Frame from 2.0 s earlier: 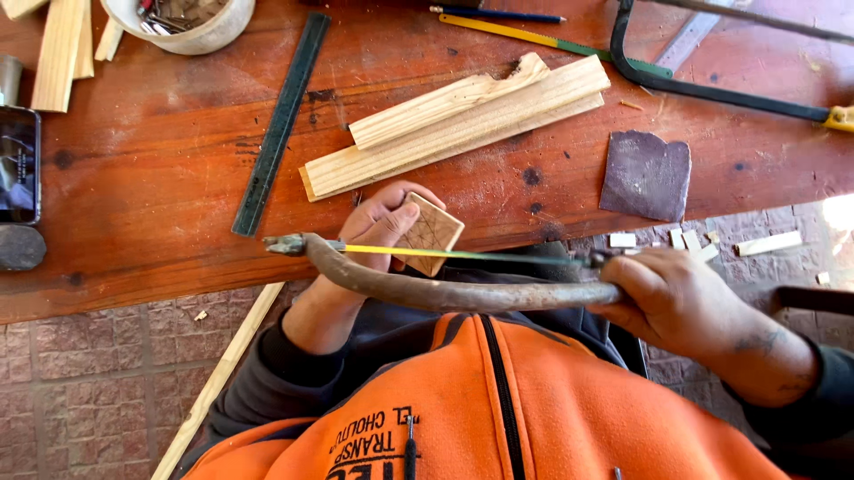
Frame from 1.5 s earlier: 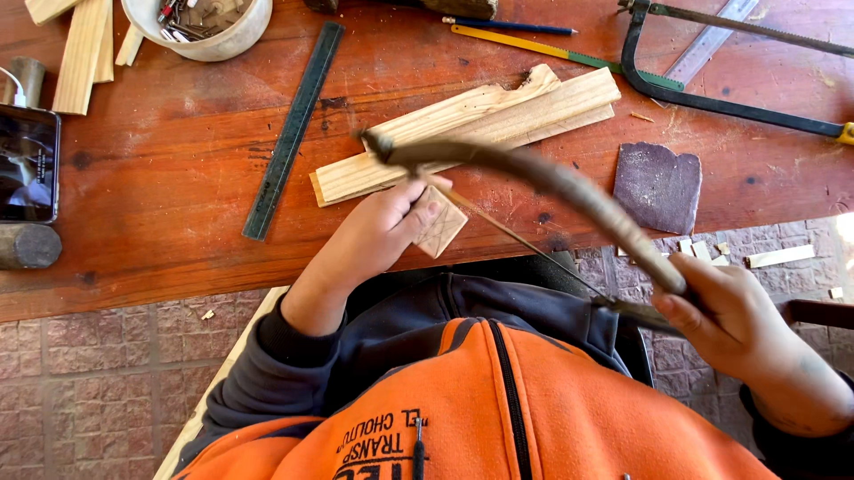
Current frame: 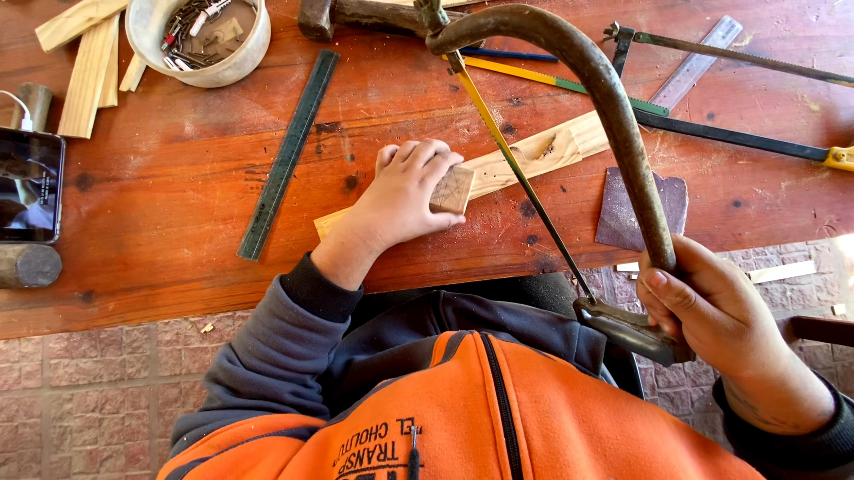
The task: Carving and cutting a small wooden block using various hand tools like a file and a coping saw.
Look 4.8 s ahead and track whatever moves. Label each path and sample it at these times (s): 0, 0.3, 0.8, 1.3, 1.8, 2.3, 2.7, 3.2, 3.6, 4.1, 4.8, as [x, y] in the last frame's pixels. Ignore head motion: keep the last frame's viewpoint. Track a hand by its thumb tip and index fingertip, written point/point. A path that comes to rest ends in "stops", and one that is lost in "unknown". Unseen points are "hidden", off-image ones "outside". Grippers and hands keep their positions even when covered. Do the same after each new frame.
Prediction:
gray metal hacksaw: [607, 113] [602, 120] [602, 108] [575, 137] [533, 148] [552, 168] [524, 180] [517, 181] [512, 183] [524, 183] [547, 186]
small square marked wooden block: [450, 191] [446, 178] [443, 180] [443, 180] [443, 180] [443, 180] [482, 180] [480, 179] [480, 179] [497, 180] [528, 198]
left hand: [462, 226]/[458, 160] [475, 216]/[442, 132] [493, 191]/[513, 201] [482, 224]/[486, 224] [469, 230]/[474, 231] [439, 216]/[425, 159] [472, 210]/[461, 179] [473, 202]/[446, 172] [472, 207]/[481, 160] [486, 206]/[480, 169] [515, 229]/[516, 165]
right hand: [647, 270]/[653, 293] [641, 272]/[645, 296] [629, 235]/[619, 259] [694, 357]/[607, 281] [628, 391]/[585, 364] [616, 385]/[624, 388] [598, 368]/[605, 376] [593, 358]/[599, 366] [591, 352]/[594, 372] [603, 357]/[608, 368] [625, 358]/[636, 367]

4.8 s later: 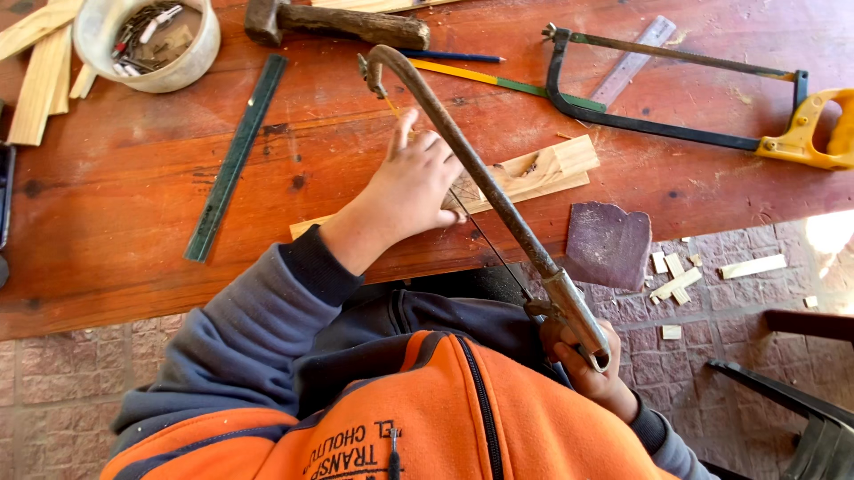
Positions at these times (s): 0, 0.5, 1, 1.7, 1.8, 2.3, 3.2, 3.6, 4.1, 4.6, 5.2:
gray metal hacksaw: [483, 180] [665, 132] [824, 145] [588, 156] [585, 150] [561, 150] [530, 150] [520, 151] [519, 155] [522, 153] [544, 211]
small square marked wooden block: [460, 191] [538, 176] [538, 176] [538, 176] [551, 167] [550, 155] [530, 160] [529, 159] [534, 159] [527, 157] [531, 176]
purple sandpaper piece: [607, 245] [618, 244] [537, 32] [487, 12] stops
left hand: [461, 224]/[460, 162] [561, 280]/[609, 257] [493, 101]/[515, 24] [487, 226]/[490, 159] [490, 213]/[485, 168] [494, 201]/[486, 165] [490, 201]/[483, 176] [486, 198]/[483, 175] [493, 200]/[491, 155] [490, 202]/[506, 152] [489, 204]/[504, 152]
right hand: [559, 345]/[573, 354] [674, 353]/[672, 371] [747, 370]/[743, 380] [618, 351]/[626, 362] [615, 349]/[623, 357] [586, 331]/[591, 342] [568, 325]/[573, 339] [560, 324]/[561, 338] [568, 315]/[559, 339] [579, 307]/[570, 334] [602, 361]/[593, 377]

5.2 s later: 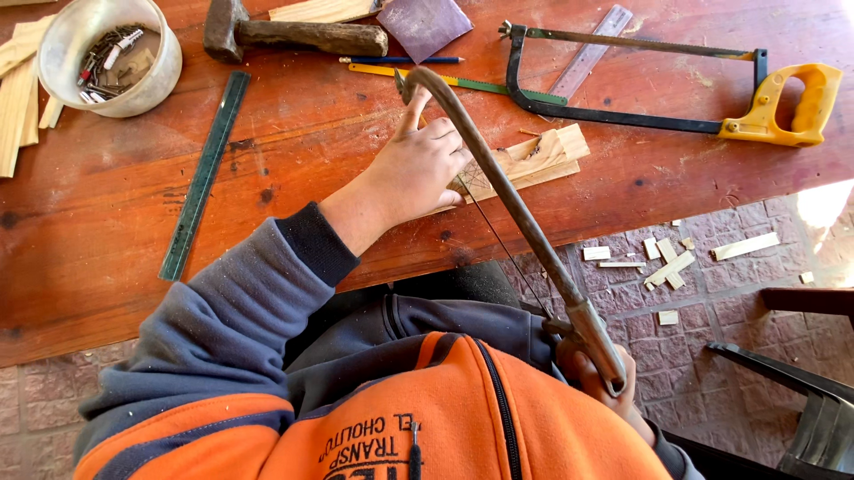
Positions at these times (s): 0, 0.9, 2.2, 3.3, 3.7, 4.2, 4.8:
gray metal hacksaw: [514, 207] [510, 217] [505, 183] [487, 152] [489, 135] [484, 134] [478, 134]
left hand: [459, 204]/[469, 151] [458, 200]/[475, 147] [474, 214]/[486, 168] [476, 209]/[477, 166] [481, 211]/[477, 162] [479, 211]/[475, 165] [475, 203]/[472, 165]
right hand: [577, 353]/[571, 369] [590, 375]/[603, 379] [574, 348]/[571, 361] [561, 315]/[564, 328] [552, 308]/[556, 321] [550, 301]/[553, 313] [546, 292]/[548, 317]

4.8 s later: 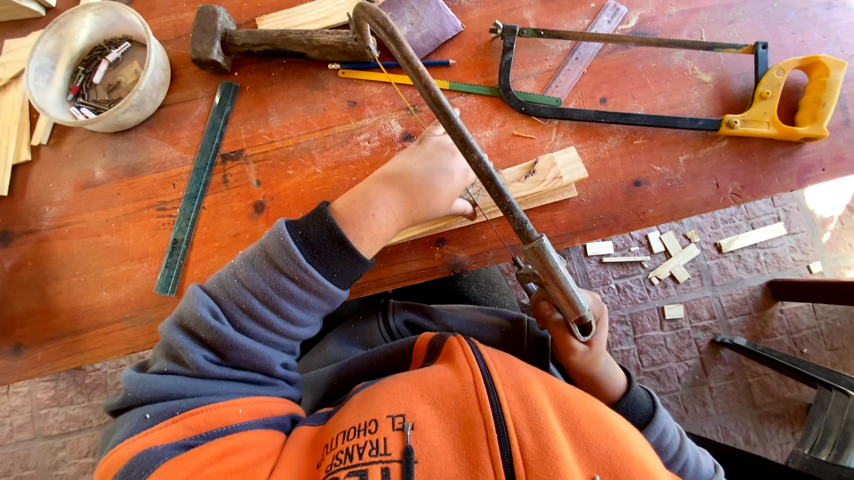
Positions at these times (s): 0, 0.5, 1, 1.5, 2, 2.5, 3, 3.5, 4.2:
gray metal hacksaw: [467, 144] [499, 197] [525, 214] [522, 221] [497, 196] [521, 224] [476, 207] [487, 209] [481, 199]
left hand: [467, 212]/[463, 173] [462, 216]/[467, 173] [465, 220]/[462, 173] [463, 220]/[461, 172] [462, 220]/[469, 166] [465, 222]/[448, 173] [463, 227]/[475, 168] [464, 228]/[469, 170] [467, 233]/[474, 179]
right hand: [540, 303]/[542, 328] [568, 350]/[564, 365] [603, 373]/[600, 382] [613, 372]/[613, 389] [577, 338]/[578, 357] [607, 366]/[613, 385] [560, 346]/[557, 345] [565, 352]/[565, 360] [561, 342]/[553, 348]

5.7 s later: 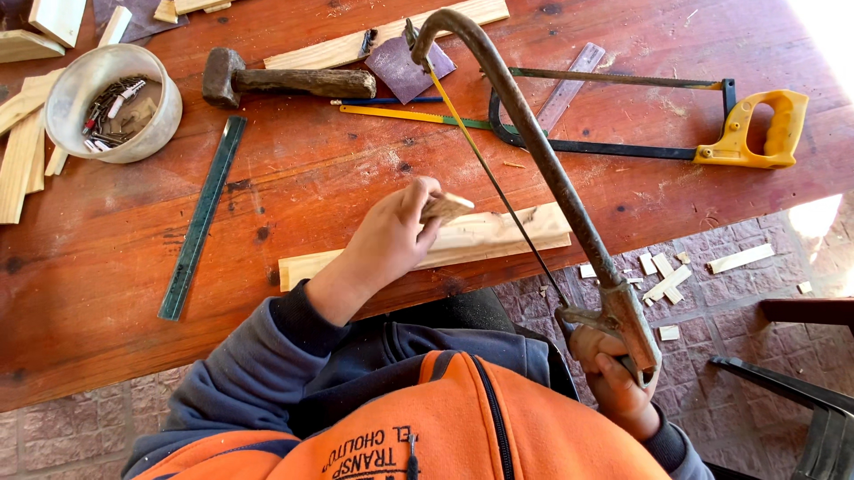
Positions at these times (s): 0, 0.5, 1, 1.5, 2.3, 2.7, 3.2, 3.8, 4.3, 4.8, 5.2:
gray metal hacksaw: [547, 163] [532, 175] [521, 173] [519, 165] [517, 171] [502, 190] [497, 196] [486, 205] [495, 199] [488, 204] [479, 190]
small square marked wooden block: [447, 207] [450, 259] [454, 250] [436, 200] [452, 213] stops
short notched pine strip: [460, 229] [460, 229] [466, 229] [459, 189] [483, 200] stops
long pine strip: [427, 249] [427, 249] [436, 243] [419, 203] [428, 224] stops
long pine strip: [426, 260] [426, 260] [426, 249] [416, 221] [413, 227] stops
left hand: [437, 226]/[434, 199] [455, 252]/[441, 199] [458, 276]/[459, 211] [446, 227]/[428, 173] [458, 252]/[446, 183] [455, 244]/[448, 208] [456, 242]/[449, 206] [455, 242]/[448, 209] [454, 241]/[447, 209] [462, 241]/[436, 195] [459, 241]/[442, 196]
right hand: [597, 356]/[602, 371] [587, 363]/[585, 376] [579, 356]/[586, 365] [567, 350]/[574, 366] [564, 351]/[569, 363] [562, 360]/[558, 363] [556, 365]/[557, 371] [554, 353]/[554, 369] [552, 358]/[550, 372] [551, 360]/[554, 375] [542, 339]/[544, 360]

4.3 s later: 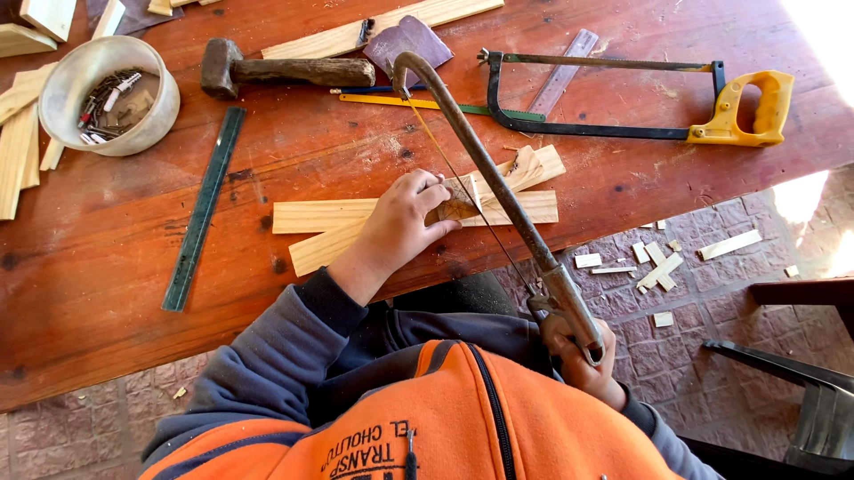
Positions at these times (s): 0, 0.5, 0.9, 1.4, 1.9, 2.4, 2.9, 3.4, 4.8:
gray metal hacksaw: [496, 183] [490, 187] [480, 174] [506, 206] [508, 207] [457, 134] [529, 241] [514, 146] [607, 136]
small square marked wooden block: [458, 197] [456, 199] [457, 200] [457, 199] [453, 197] [457, 206] [456, 205] [483, 209] [550, 204]
short notched pine strip: [483, 184] [483, 184] [483, 184] [483, 184] [483, 184] [483, 184] [483, 184] [514, 196] [510, 208]
long pine strip: [430, 209] [430, 209] [430, 209] [430, 209] [430, 209] [430, 209] [430, 209] [441, 217] [482, 218]
long pine strip: [415, 212] [415, 212] [415, 212] [415, 212] [415, 212] [415, 212] [415, 212] [415, 212] [469, 222]
left hand: [457, 227]/[449, 194] [464, 226]/[437, 183] [461, 227]/[443, 183] [462, 226]/[440, 184] [458, 223]/[434, 181] [458, 235]/[444, 184] [458, 234]/[441, 184] [485, 237]/[470, 186] [551, 240]/[541, 179]
right hand: [557, 334]/[555, 349] [557, 335]/[559, 351] [546, 317]/[549, 338] [565, 353]/[575, 375] [575, 351]/[577, 371] [513, 285]/[518, 303] [557, 341]/[561, 351] [555, 319]/[555, 328] [610, 312]/[610, 321]

